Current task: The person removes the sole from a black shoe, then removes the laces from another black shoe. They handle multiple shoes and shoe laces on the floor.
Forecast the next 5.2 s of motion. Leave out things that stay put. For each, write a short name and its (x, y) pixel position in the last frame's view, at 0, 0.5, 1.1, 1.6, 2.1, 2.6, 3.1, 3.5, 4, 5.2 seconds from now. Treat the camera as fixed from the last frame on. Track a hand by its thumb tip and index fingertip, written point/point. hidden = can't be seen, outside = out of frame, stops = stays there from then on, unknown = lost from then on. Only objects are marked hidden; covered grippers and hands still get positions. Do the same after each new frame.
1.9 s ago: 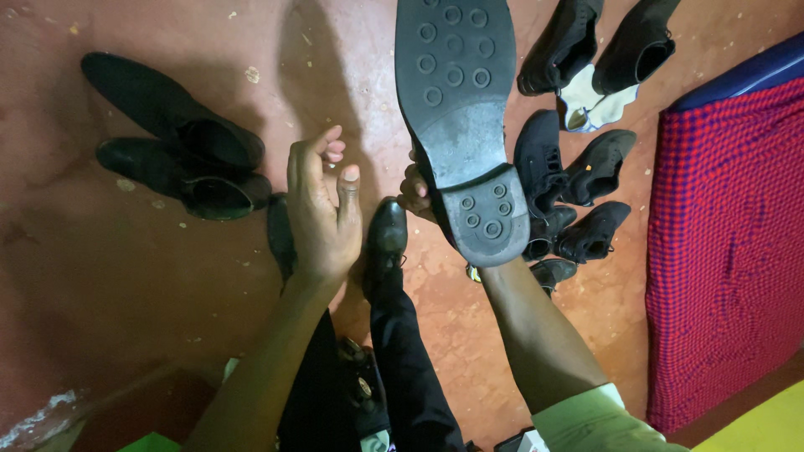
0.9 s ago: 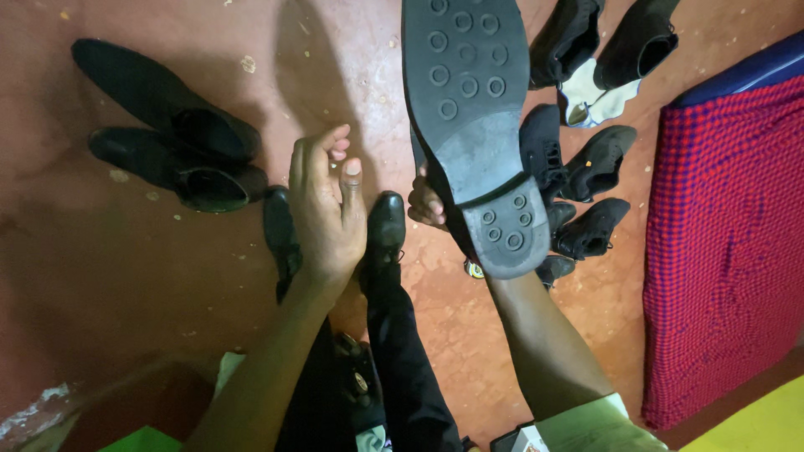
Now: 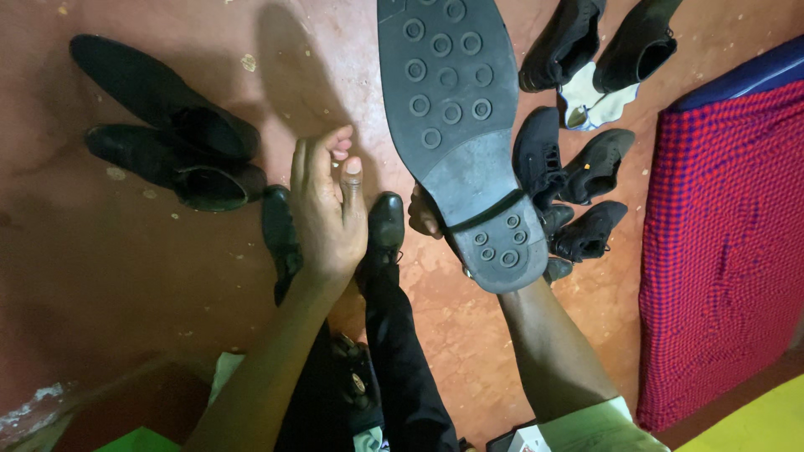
black leather dress shoe: (457, 132) (447, 130) (428, 116) (389, 105) (350, 122) (329, 110) (308, 45) outside outside outside
black leather dress shoe: (162, 97) (162, 97) (162, 97) (162, 97) (162, 97) (162, 97) (162, 97) (162, 97) (162, 97) outside
left hand: (356, 152)/(349, 130) (356, 152)/(350, 131) (359, 153)/(353, 131) (390, 183)/(356, 151) (352, 180)/(342, 188) (331, 170)/(325, 174) (330, 121)/(316, 111) (330, 42)/(312, 31) (309, 35)/(289, 26) (244, 76)/(239, 69)
right hand: (471, 176)/(433, 191) (455, 181)/(432, 190) (425, 161)/(416, 160) (429, 151)/(425, 151) (402, 172)/(400, 137) (377, 167)/(406, 138) (381, 161)/(378, 160) (422, 9)/(419, 31) outside (288, 97)/(298, 92)

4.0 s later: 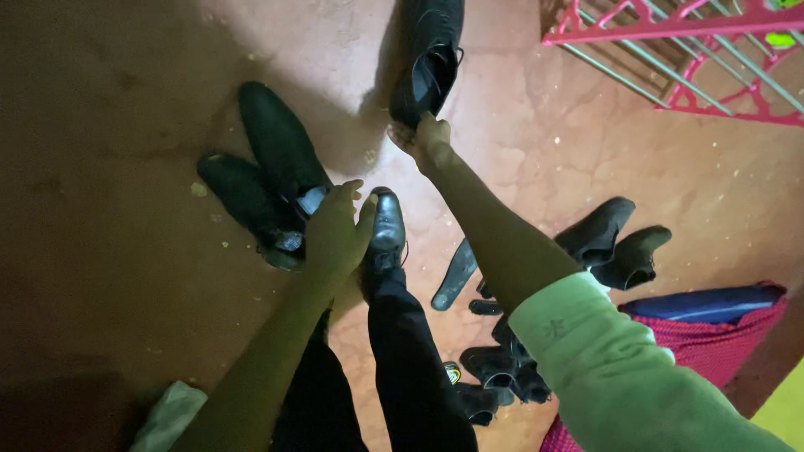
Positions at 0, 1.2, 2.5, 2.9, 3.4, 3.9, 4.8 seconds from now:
black leather dress shoe: (430, 53) (414, 79) stops
black leather dress shoe: (284, 146) (269, 141) (450, 278) (482, 290) (514, 292) (543, 334) (586, 363)
left hand: (373, 201)/(360, 183) (313, 216)/(309, 202) (403, 292)/(402, 265) (434, 315)/(435, 302) (491, 349)/(491, 306) (523, 311)/(518, 286) (516, 311)/(500, 308)
right hand: (424, 115)/(403, 117) (320, 201)/(329, 198) (430, 330)/(422, 333) (453, 322)/(449, 315) (484, 333)/(494, 318) (505, 345)/(495, 330) (544, 367)/(519, 335)

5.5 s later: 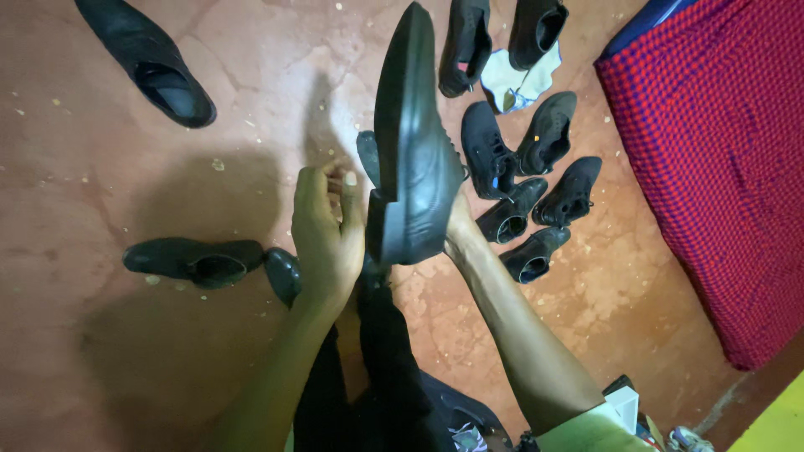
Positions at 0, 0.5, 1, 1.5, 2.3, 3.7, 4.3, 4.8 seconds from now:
black leather dress shoe: (413, 144) (349, 118) (322, 148) (325, 191) (346, 204) (170, 127) (103, 81) (97, 76)
left hand: (354, 176)/(347, 169) (360, 207)/(315, 157) (313, 196)/(302, 171) (304, 204)/(286, 167) (302, 236)/(302, 207) (196, 218)/(168, 214) (111, 213)/(68, 199) (127, 210)/(98, 200)
right hand: (425, 193)/(415, 179) (401, 172)/(398, 141) (361, 197)/(373, 173) (396, 179)/(380, 182) (403, 195)/(385, 193) (262, 181)/(260, 196) (156, 122)/(161, 135) (143, 102)/(144, 120)

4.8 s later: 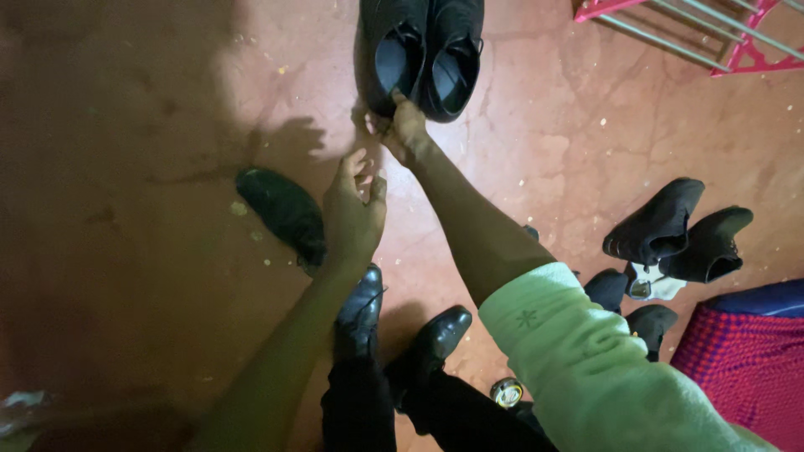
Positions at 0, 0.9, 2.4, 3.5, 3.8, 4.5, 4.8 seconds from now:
black leather dress shoe: (393, 50) (353, 113) stops
black lace-up ankle boot: (284, 215) (284, 215) (467, 225) (450, 242) (454, 235) (443, 248) (430, 242)
left hand: (382, 177)/(364, 150) (354, 266)/(349, 257) (503, 334)/(491, 302) (457, 303)/(446, 297) (465, 309)/(454, 295) (450, 300)/(439, 292) (445, 296)/(438, 290)
right hand: (397, 89)/(378, 96) (340, 268)/(348, 238) (473, 333)/(476, 333) (520, 331)/(519, 317) (457, 310)/(457, 311) (473, 322)/(476, 316) (521, 342)/(514, 338)

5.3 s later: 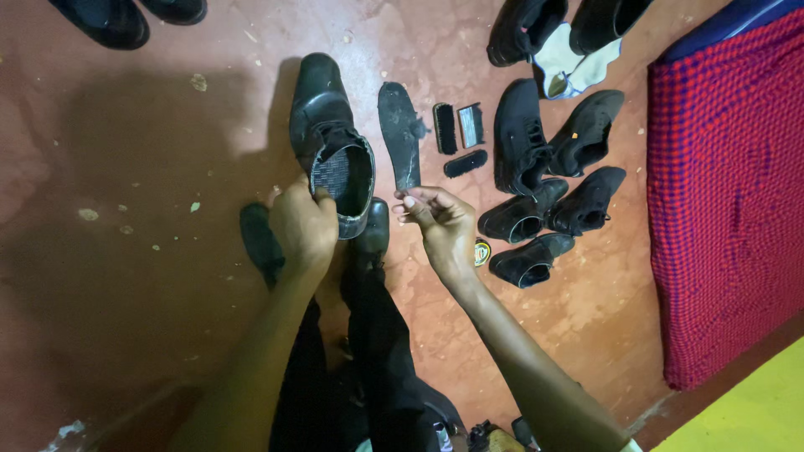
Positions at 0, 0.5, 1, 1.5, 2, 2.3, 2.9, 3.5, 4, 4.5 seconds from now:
black lace-up ankle boot: (330, 142) (332, 144) (332, 151) (339, 149) (342, 149) (339, 152) (338, 150) (339, 156) (331, 167) (317, 152)
scrap of dark lint with thread: (418, 131) (491, 133) (428, 115) (422, 131) stops
left hand: (320, 189)/(322, 191) (318, 198)/(314, 195) (318, 205)/(315, 204) (323, 209)/(311, 192) (326, 225)/(308, 185) (322, 221)/(304, 182) (321, 231)/(303, 187) (319, 231)/(300, 191) (313, 230)/(299, 199) (331, 227)/(314, 217)
right hand: (408, 199)/(405, 191) (453, 187)/(453, 185) (445, 162)/(443, 162) (418, 171)/(416, 165) (366, 178)/(370, 161) (364, 177)/(365, 169) (371, 183)/(370, 183) (392, 181)/(388, 171) (350, 206)/(366, 182) (341, 202)/(342, 191)

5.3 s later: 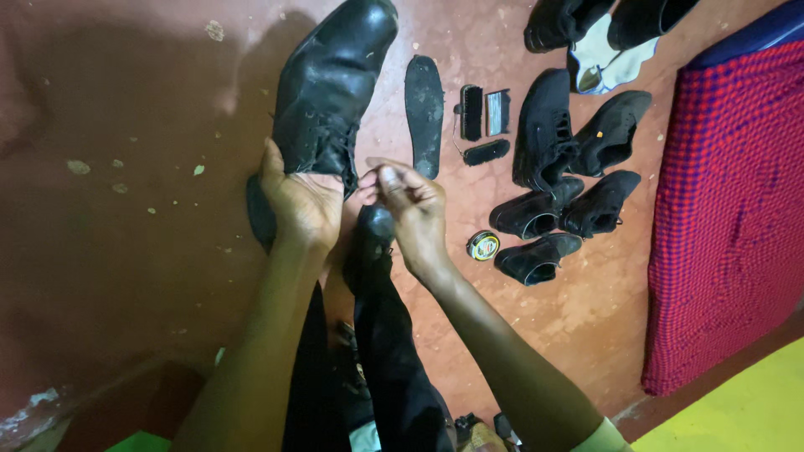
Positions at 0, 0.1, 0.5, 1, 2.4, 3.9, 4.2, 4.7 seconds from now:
black lace-up ankle boot: (327, 100) (325, 107) (354, 128) (340, 135) (319, 113) (361, 88) (342, 92) (314, 53)
left hand: (261, 141)/(304, 112) (261, 146)/(304, 117) (281, 134)/(339, 129) (273, 142)/(329, 121) (242, 159)/(306, 143) (322, 147)/(310, 134) (312, 153)/(300, 144) (294, 132)/(285, 128)
right hand: (386, 169)/(369, 162) (410, 157)/(385, 156) (392, 208)/(368, 207) (353, 153)/(366, 121) (332, 198)/(362, 181) (385, 133)/(404, 156) (354, 153)/(385, 184) (336, 153)/(349, 184)

